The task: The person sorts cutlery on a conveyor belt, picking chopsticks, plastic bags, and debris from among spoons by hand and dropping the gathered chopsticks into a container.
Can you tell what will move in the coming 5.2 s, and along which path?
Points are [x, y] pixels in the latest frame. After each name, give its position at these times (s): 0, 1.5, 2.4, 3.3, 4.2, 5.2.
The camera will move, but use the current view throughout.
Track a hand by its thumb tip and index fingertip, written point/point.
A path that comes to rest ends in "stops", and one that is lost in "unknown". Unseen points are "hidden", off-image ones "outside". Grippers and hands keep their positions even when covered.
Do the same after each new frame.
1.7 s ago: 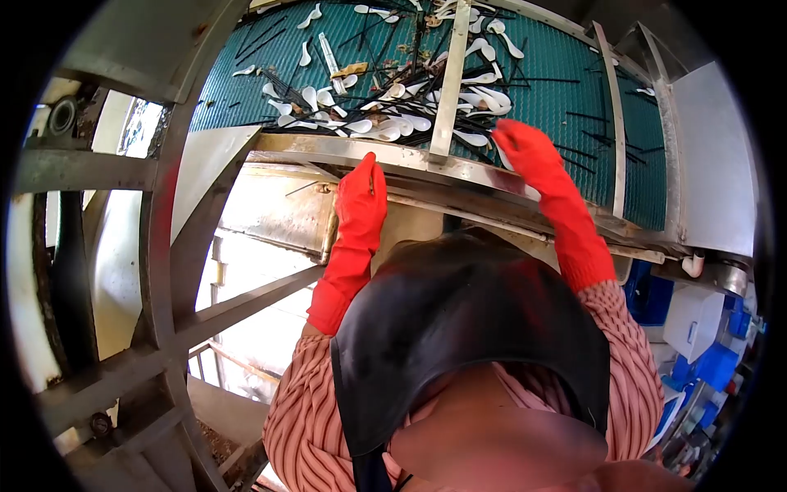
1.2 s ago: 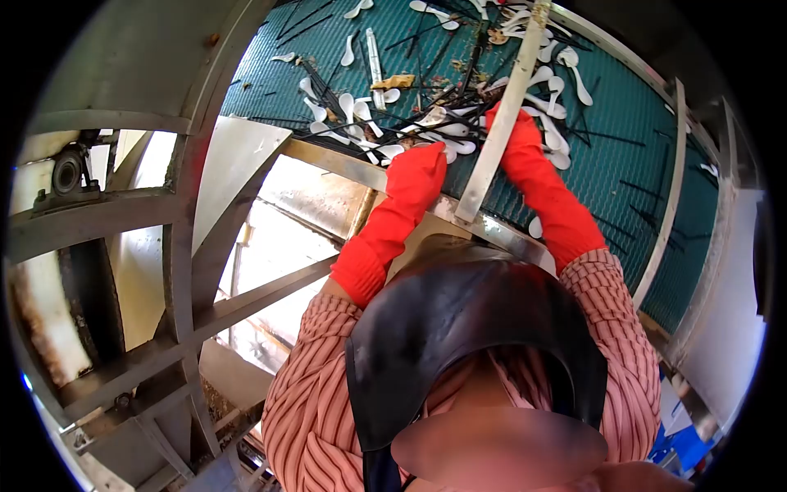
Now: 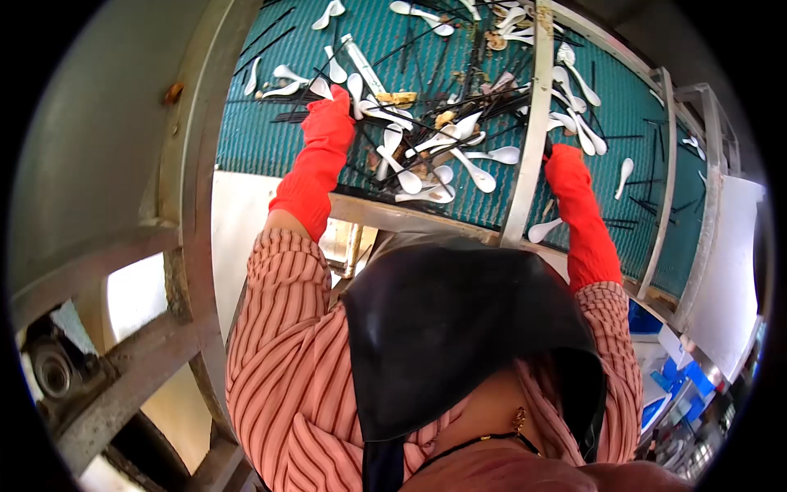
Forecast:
bundle of black chopsticks: [548, 145] [539, 31] [519, 110] [526, 54] [478, 160] [470, 120]
handful of black chopsticks: hidden [327, 145] [327, 145] [343, 136] [412, 132] [420, 89]
left hand: [349, 113]/[340, 93] [429, 53]/[426, 30] [441, 131]/[442, 102] [340, 139]/[334, 137] [398, 94]/[392, 103] [438, 55]/[438, 61]
right hand: [546, 156]/[554, 155] [509, 10]/[465, 2] [519, 73]/[501, 64] [502, 54]/[497, 36] [477, 104]/[454, 110] [425, 89]/[423, 92]

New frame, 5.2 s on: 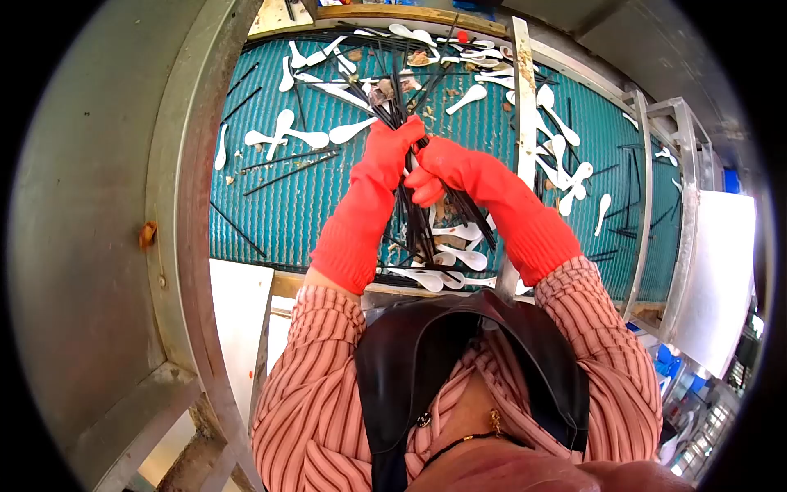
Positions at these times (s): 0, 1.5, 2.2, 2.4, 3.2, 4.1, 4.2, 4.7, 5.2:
bundle of black chopsticks: [457, 194] [507, 196] [519, 182] [546, 166] [494, 174] [599, 228] [603, 234] [565, 227] [567, 237]
handful of black chopsticks: [407, 172] [421, 207] [448, 167] [467, 154] hidden hidden hidden hidden hidden
left hand: [422, 126]/[421, 134] [434, 164]/[439, 160] [474, 172]/[484, 161] [494, 164]/[501, 143] [491, 202]/[495, 175] [555, 248]/[552, 207] [567, 243]/[561, 206] [502, 259]/[492, 240] [515, 247]/[496, 230]
right hand: [409, 164]/[407, 168] [484, 160]/[466, 158] [513, 138]/[480, 132] [538, 134]/[498, 109] [495, 196]/[482, 143] [641, 221]/[643, 202] [643, 224]/[642, 204] [587, 202]/[577, 182] [596, 222]/[589, 196]

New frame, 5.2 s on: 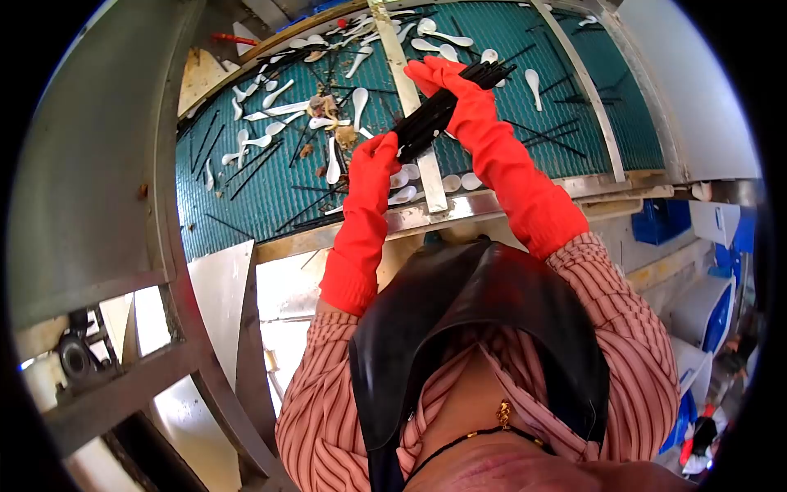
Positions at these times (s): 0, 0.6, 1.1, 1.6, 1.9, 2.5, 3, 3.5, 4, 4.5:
bundle of black chopsticks: [443, 107] [502, 117] [591, 147] [647, 203] [659, 263] [660, 311] [742, 194] hidden hidden hidden
left hand: [393, 139]/[387, 138] [419, 116]/[406, 119] [531, 141]/[519, 141] [556, 134]/[547, 124] [509, 104]/[493, 99] [581, 126]/[563, 136] [613, 186]/[591, 191] [533, 203]/[524, 197] [374, 264]/[370, 257] [345, 222]/[322, 219]
right hand: [443, 73]/[429, 60] [533, 82]/[521, 66] [620, 136]/[611, 110] [678, 200]/[679, 180] [686, 276]/[689, 267] [674, 330]/[674, 327] [743, 232]/[743, 220] [685, 242]/[679, 223] [592, 167]/[582, 152] [491, 118]/[504, 112]

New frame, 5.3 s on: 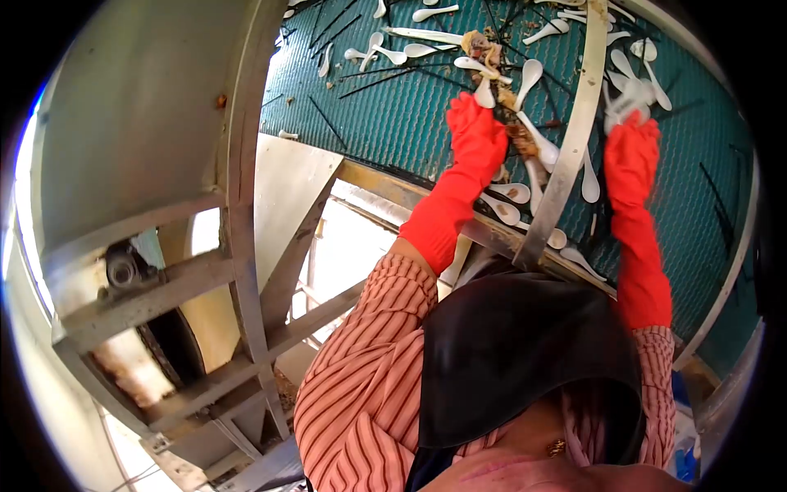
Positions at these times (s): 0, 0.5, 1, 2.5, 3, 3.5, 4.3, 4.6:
loose bunch of black chopsticks: hidden hidden hidden hidden [499, 96] [411, 60] [448, 82] [434, 97]
long white plastic wrapper: [424, 34] [424, 34] [424, 34] hidden hidden hidden [476, 66] [455, 88]
tan scrap of debris: [475, 46] [475, 46] [475, 46] hidden [521, 71] [428, 47] [475, 66] [434, 54]
left hand: [498, 128]/[483, 95] [475, 76]/[478, 69] outside [554, 173]/[555, 149] [510, 102]/[494, 94] [451, 73]/[444, 48] [440, 57]/[444, 36] [409, 57]/[416, 53]
right hand: [618, 131]/[632, 112] [590, 109]/[578, 87] [580, 134]/[591, 114] [574, 239]/[589, 236] [574, 258]/[586, 252] [618, 202]/[632, 179] [604, 191]/[616, 179] [622, 197]/[619, 182]

